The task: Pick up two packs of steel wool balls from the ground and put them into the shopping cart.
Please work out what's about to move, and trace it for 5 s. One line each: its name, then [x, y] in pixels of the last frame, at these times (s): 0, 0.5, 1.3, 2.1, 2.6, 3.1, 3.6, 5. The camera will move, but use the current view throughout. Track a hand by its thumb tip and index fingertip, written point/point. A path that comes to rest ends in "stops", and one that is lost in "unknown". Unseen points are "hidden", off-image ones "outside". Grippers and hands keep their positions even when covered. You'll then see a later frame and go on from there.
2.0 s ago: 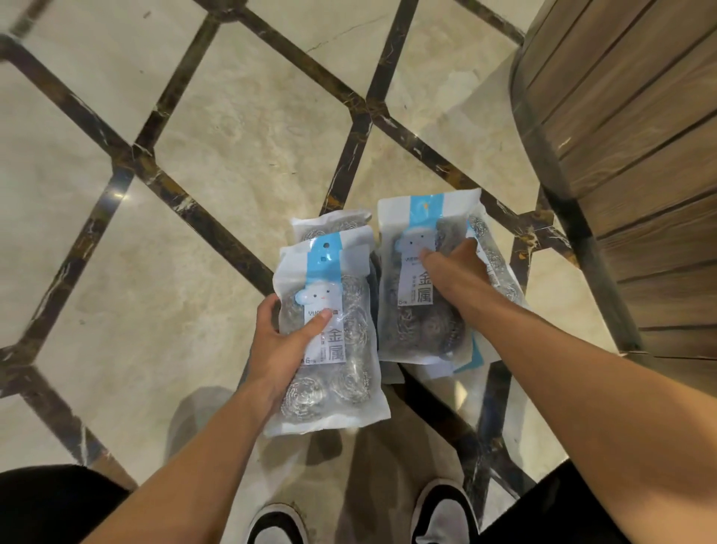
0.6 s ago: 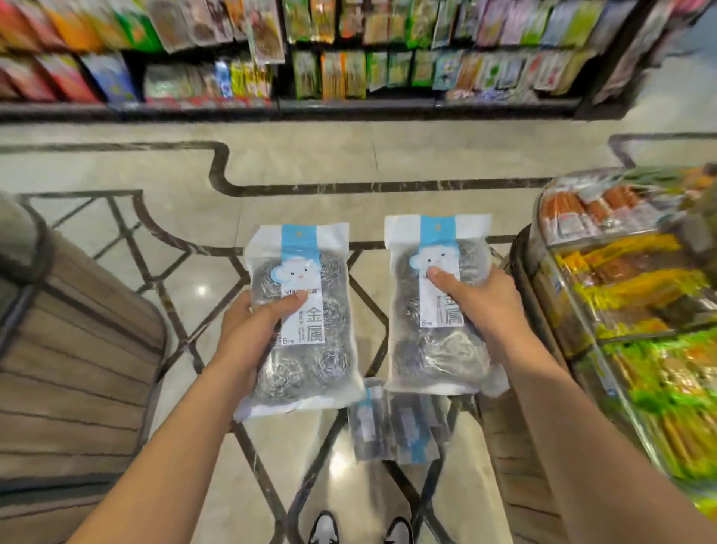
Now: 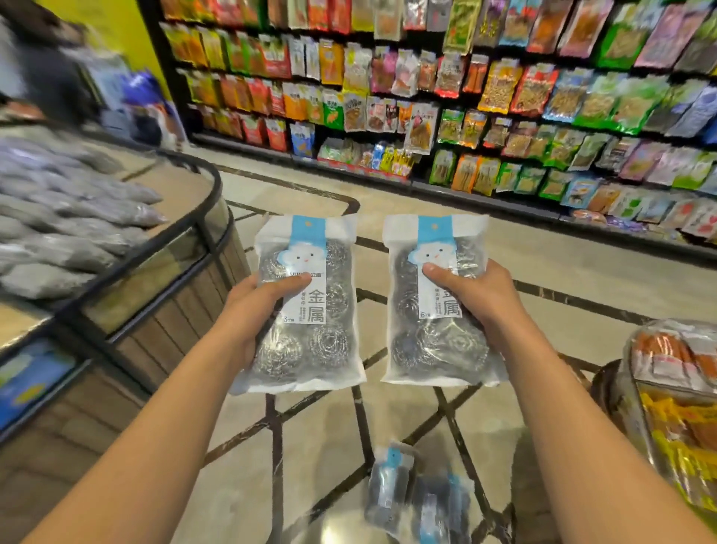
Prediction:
pack of steel wool balls: [303, 303] outside hidden hidden hidden hidden hidden hidden
pack of steel wool balls: [438, 301] [207, 347] hidden hidden hidden hidden hidden hidden
left hand: [315, 277]/[299, 271] outside unknown
right hand: [422, 271]/[442, 264] [134, 354]/[158, 330] unknown

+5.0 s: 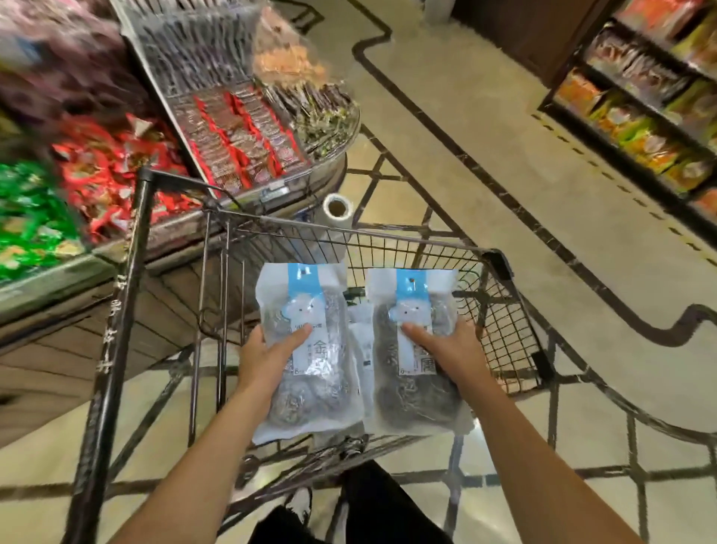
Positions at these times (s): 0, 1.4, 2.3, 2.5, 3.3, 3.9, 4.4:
pack of steel wool balls: [308, 350] [331, 376] [325, 414] [325, 414] hidden hidden hidden
pack of steel wool balls: [414, 351] [381, 371] [384, 406] [384, 406] hidden hidden hidden
left hand: [312, 324]/[282, 317] [340, 370]/[298, 381] [132, 431]/[73, 377] outside unknown
right hand: [404, 331]/[418, 324] [369, 363]/[395, 352] [219, 399]/[218, 323] outside unknown

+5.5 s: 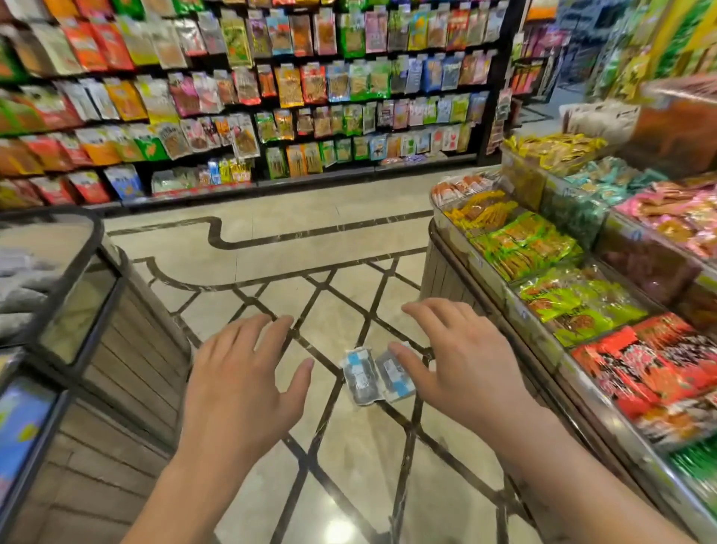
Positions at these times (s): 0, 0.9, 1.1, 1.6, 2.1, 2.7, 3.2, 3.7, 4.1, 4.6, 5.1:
pack of steel wool balls: [361, 377] [361, 377] [361, 377] [361, 377] [361, 377] [362, 379] [360, 383] [361, 383] [360, 374] [360, 357] [333, 292]
pack of steel wool balls: [393, 376] [393, 376] [393, 376] [393, 376] [393, 376] [393, 373] [395, 375] [392, 374] [394, 365] [386, 351] [380, 287]
left hand: [304, 361]/[281, 329] [346, 227]/[338, 215] [353, 219]/[344, 211] [354, 263]/[346, 257] [361, 342]/[356, 338] [360, 363]/[352, 359] [358, 375]/[344, 369] [361, 370]/[352, 375] [361, 363]/[358, 365] [363, 344]/[355, 345] [334, 275]/[328, 274]
right hand: [396, 341]/[410, 313] [401, 216]/[416, 213] [402, 212]/[413, 211] [386, 252]/[395, 248] [378, 337]/[385, 334] [393, 365]/[397, 355] [392, 367]/[402, 356] [382, 367]/[396, 363] [386, 355]/[398, 349] [376, 335]/[390, 338] [374, 268]/[382, 271]

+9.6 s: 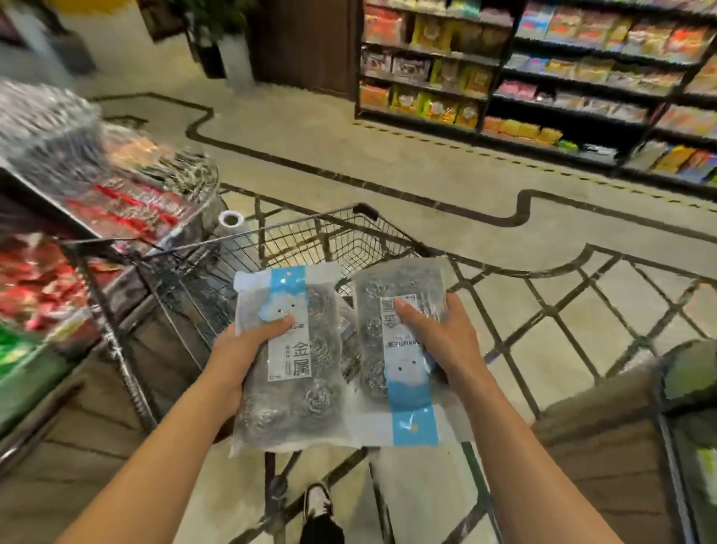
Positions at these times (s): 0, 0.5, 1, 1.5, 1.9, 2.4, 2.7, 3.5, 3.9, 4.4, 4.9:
pack of steel wool balls: [289, 357] [242, 329] [254, 305] [288, 342] [288, 342] [291, 343] [291, 343] hidden hidden hidden hidden
pack of steel wool balls: [406, 351] [317, 297] [304, 265] [317, 305] [322, 312] [329, 314] [329, 314] hidden hidden hidden hidden
left hand: [293, 324]/[286, 314] [232, 296]/[223, 297] [243, 272]/[224, 281] [282, 318]/[263, 328] [284, 321]/[254, 338] [285, 314]/[256, 309] [255, 297]/[224, 287] outside unknown
right hand: [395, 303]/[419, 300] [302, 267]/[331, 263] [292, 250]/[306, 244] [302, 299]/[316, 290] [307, 303]/[326, 297] [309, 291]/[328, 275] [295, 277]/[292, 255] outside unknown

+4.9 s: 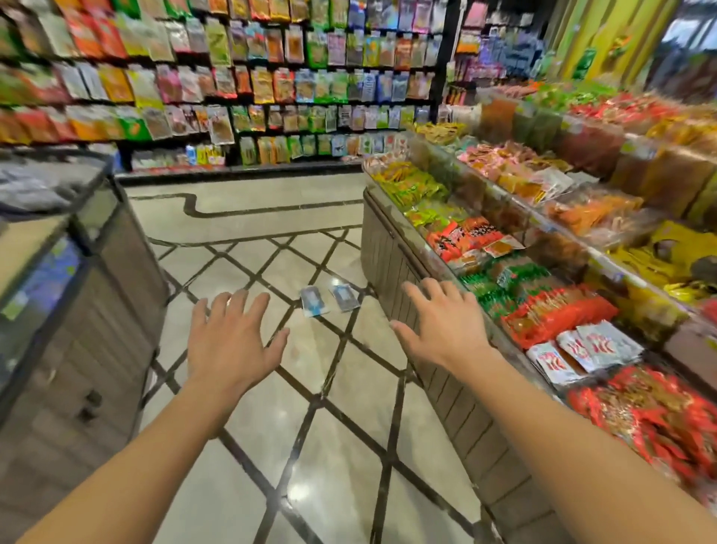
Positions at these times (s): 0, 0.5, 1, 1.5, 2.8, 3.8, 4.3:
left hand: [286, 325]/[261, 299] [286, 238]/[267, 226] [304, 180]/[288, 172] [305, 162]/[292, 159] [317, 173]/[309, 172] [315, 286]/[309, 285] [315, 297]/[305, 290]
right hand: [391, 320]/[406, 282] [356, 237]/[370, 215] [354, 181]/[363, 167] [341, 162]/[350, 152] [338, 173]/[343, 168] [341, 287]/[345, 283] [341, 298]/[353, 292]

